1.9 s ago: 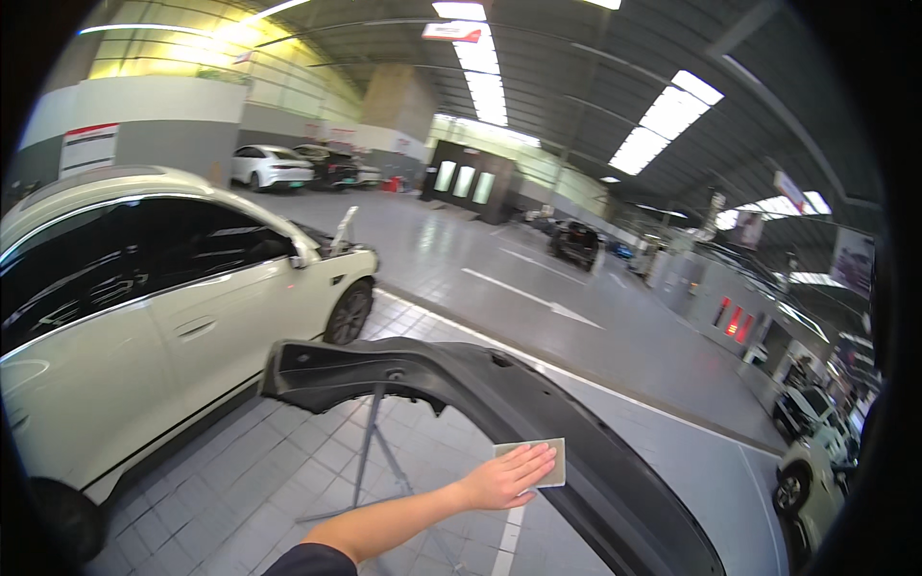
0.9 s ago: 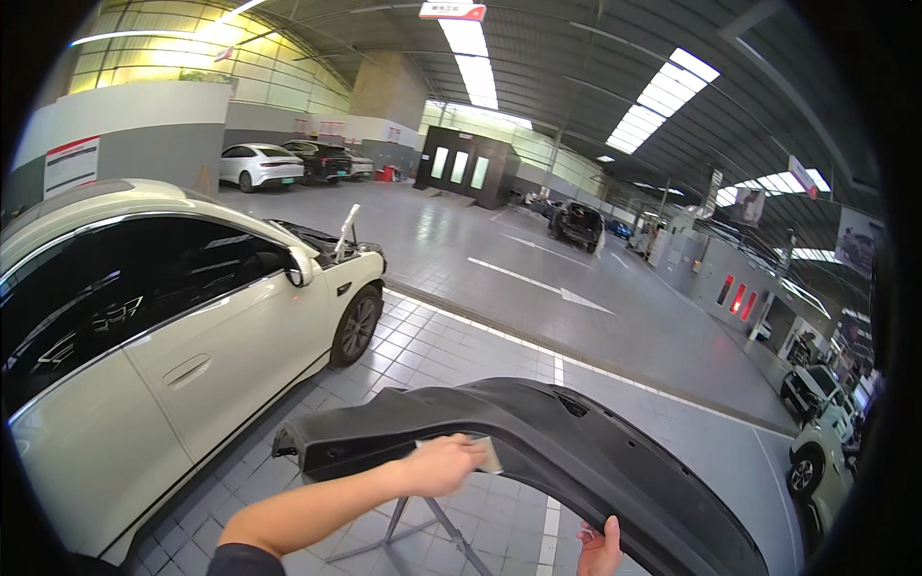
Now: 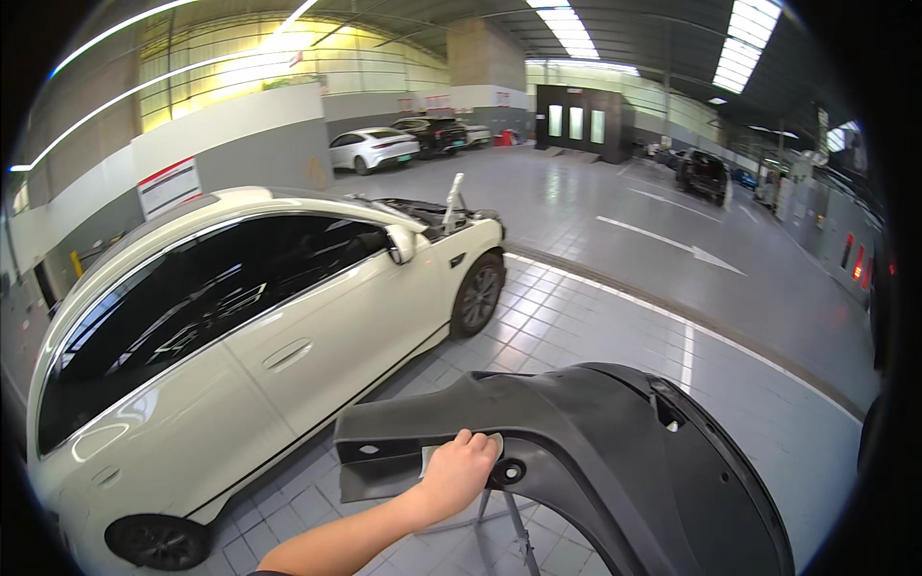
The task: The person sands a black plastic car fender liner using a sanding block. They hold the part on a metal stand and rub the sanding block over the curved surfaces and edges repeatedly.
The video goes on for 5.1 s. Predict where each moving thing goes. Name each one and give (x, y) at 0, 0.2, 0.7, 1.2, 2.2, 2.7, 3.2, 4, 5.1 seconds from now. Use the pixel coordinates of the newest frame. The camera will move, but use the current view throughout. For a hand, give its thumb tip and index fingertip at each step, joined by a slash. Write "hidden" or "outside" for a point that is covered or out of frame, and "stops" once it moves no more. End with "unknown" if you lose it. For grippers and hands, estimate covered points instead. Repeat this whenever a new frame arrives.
grey and teal sanding pad: (461, 454) (385, 469) (462, 462) (372, 480) (449, 476) (379, 492) (443, 491) (420, 422) (351, 426)
left hand: (479, 464)/(487, 448) (401, 480)/(411, 464) (521, 470)/(513, 441) (380, 532)/(387, 475) (476, 526)/(474, 470) (393, 514)/(397, 485) (456, 511)/(477, 482) (444, 436)/(444, 418) (360, 433)/(360, 408)
right hand: (662, 572)/(669, 551) (665, 568)/(669, 548) (662, 571)/(660, 553) (660, 572)/(652, 557) outside/(661, 573) outside/(657, 567) outside/(648, 569) outside/(654, 568) (663, 572)/(666, 561)

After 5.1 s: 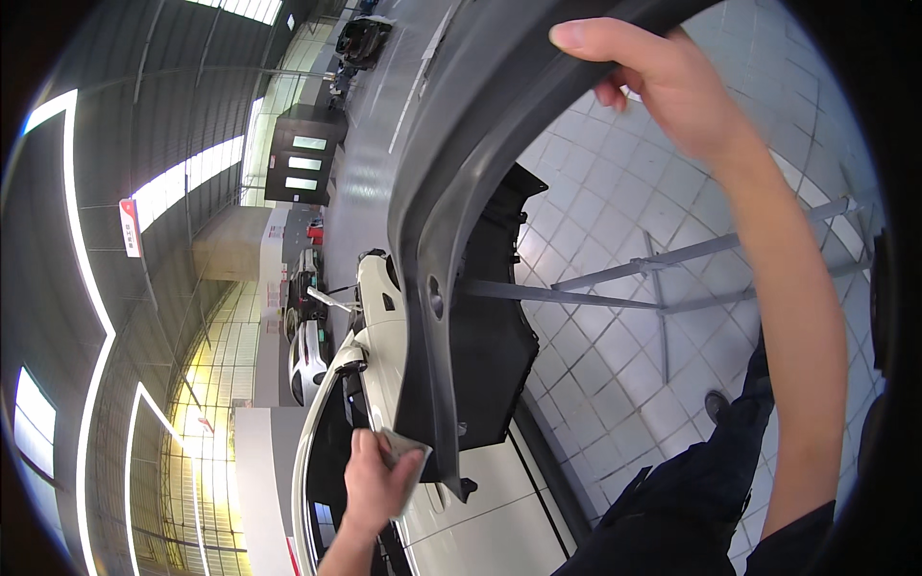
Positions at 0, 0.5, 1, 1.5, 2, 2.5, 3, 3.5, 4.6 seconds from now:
grey and teal sanding pad: (403, 465) (396, 455) (390, 399) (410, 450) (422, 332) (439, 330) (447, 322) (453, 305) hidden
left hand: (419, 457)/(383, 451) (412, 440)/(373, 437) (421, 379)/(400, 378) (428, 461)/(414, 460) (435, 304)/(420, 301) (447, 300)/(436, 313) (457, 296)/(444, 299) (462, 278)/(455, 278) unknown
right hand: (562, 33)/(555, 38) (562, 23)/(557, 31) (563, 29)/(559, 36) (556, 39)/(562, 61) (563, 46)/(568, 58) (579, 56)/(581, 57) (604, 85)/(592, 74) (574, 66)/(587, 75) (773, 548)/(774, 537)

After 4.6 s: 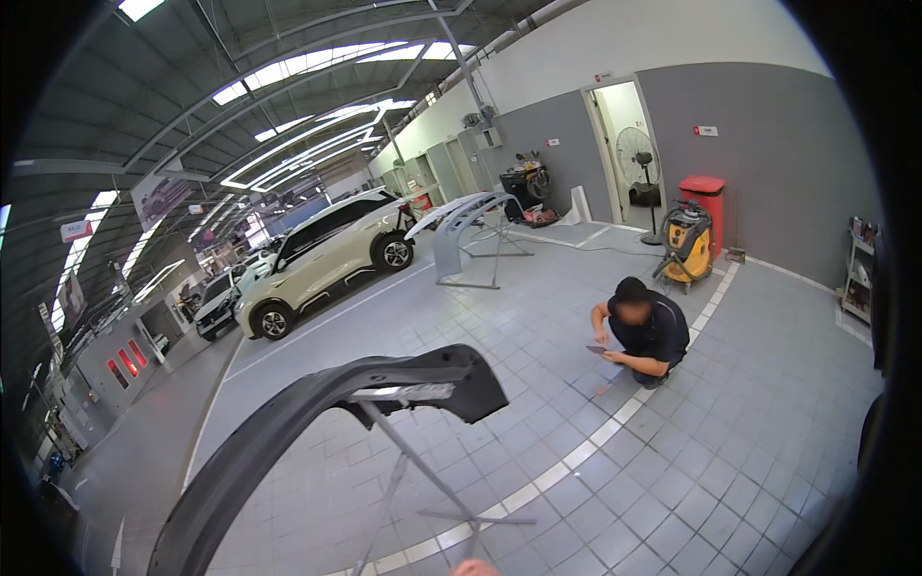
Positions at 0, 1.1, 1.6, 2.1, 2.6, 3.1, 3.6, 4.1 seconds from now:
left hand: outside/(495, 567) (435, 383)/(410, 387) (571, 281)/(581, 288) (484, 362)/(478, 368) (520, 288)/(516, 292) (538, 264)/(534, 270) (538, 262)/(534, 267) (555, 235)/(553, 239)
right hand: outside (653, 477)/(650, 482) (621, 374)/(621, 378) (594, 363)/(592, 365) (560, 296)/(558, 291) (571, 267)/(569, 266) (576, 224)/(579, 227) (598, 196)/(601, 202)

